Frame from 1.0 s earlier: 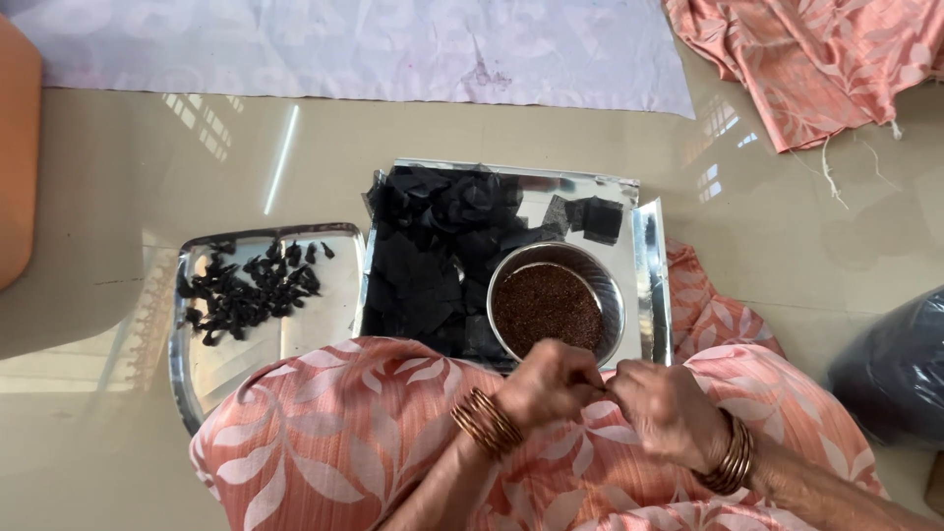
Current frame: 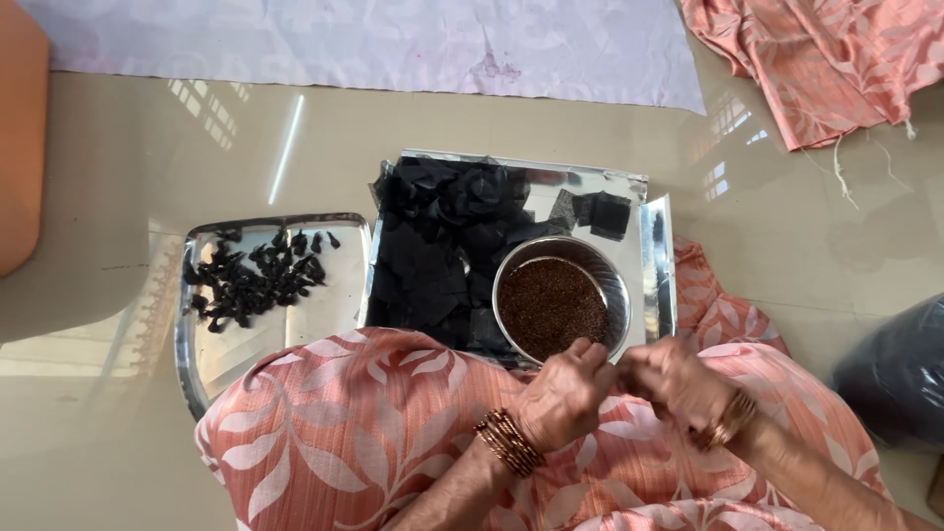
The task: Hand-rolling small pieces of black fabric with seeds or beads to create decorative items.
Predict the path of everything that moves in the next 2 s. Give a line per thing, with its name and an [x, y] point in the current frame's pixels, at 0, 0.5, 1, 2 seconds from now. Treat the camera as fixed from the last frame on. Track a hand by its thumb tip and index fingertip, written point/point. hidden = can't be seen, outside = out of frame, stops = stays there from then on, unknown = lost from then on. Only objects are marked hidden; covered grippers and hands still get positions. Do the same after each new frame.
small black fabric seed bundle: [619, 379] [598, 371] [614, 376] hidden
left hand: [597, 384]/[600, 382] [591, 362]/[592, 366] [602, 387]/[610, 379] [230, 235]/[216, 231]
right hand: [621, 372]/[618, 385] [624, 399]/[609, 347] [618, 372]/[614, 385] [457, 288]/[466, 274]

